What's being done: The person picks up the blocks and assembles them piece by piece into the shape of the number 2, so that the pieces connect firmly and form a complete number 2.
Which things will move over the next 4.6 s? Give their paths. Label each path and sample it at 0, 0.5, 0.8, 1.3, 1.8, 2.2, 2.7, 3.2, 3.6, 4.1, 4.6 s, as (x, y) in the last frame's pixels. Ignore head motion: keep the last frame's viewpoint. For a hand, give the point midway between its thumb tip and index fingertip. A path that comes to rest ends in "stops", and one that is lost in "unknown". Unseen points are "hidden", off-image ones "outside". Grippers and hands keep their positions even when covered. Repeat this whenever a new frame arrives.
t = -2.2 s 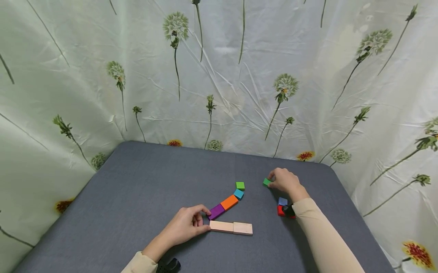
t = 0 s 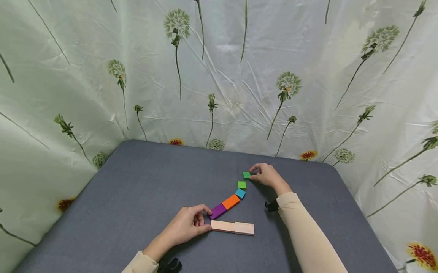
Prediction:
dark green cube block: (246, 175) (243, 175) (241, 175) (238, 176) stops
right hand: (248, 176) (245, 175) (242, 175) (239, 176) (238, 177) (237, 177) (237, 177) (237, 176) (239, 176) (245, 176) (255, 178)

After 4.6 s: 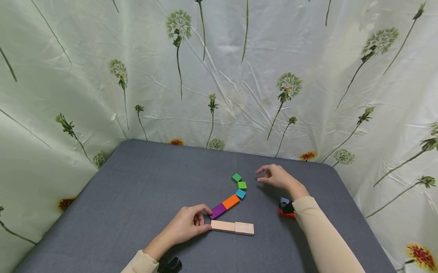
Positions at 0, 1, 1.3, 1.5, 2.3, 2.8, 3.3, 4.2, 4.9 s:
red rectangular block: (287, 214) (287, 214) (287, 214) (289, 212) (287, 211) (278, 206) (268, 195) (254, 179) (247, 172)
light blue cube block: (284, 201) (284, 201) (284, 201) (284, 201) (284, 201) (280, 197) (278, 193) stops
right hand: (255, 178) (286, 203) (292, 212) (293, 214) (289, 215) (281, 210) (271, 198) (256, 181) (249, 175)

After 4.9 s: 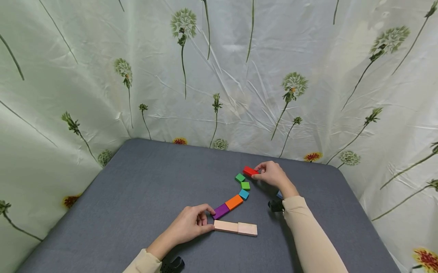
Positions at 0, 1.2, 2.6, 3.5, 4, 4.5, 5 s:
red rectangular block: (250, 172) (226, 168) (224, 171) (227, 172) stops
right hand: (252, 175) (227, 171) (226, 175) (229, 175) stops

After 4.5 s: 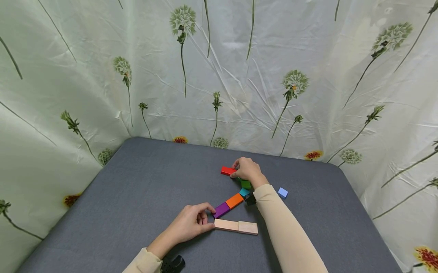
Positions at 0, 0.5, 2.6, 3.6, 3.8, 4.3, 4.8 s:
right hand: (230, 174) (230, 174) (260, 176) (278, 187) (280, 188) (282, 194) (283, 195)

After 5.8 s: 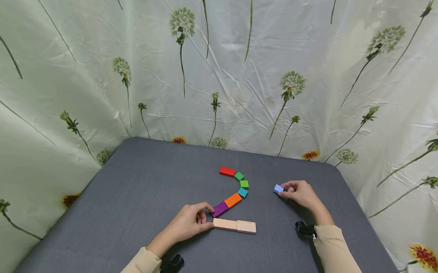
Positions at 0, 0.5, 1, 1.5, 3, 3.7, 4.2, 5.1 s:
light blue cube block: (279, 189) (268, 182) (256, 176) (240, 175) (213, 180) (212, 177) (212, 176) (214, 173)
right hand: (279, 192) (269, 184) (257, 179) (240, 178) (212, 181) (210, 178) (209, 177) (211, 174)

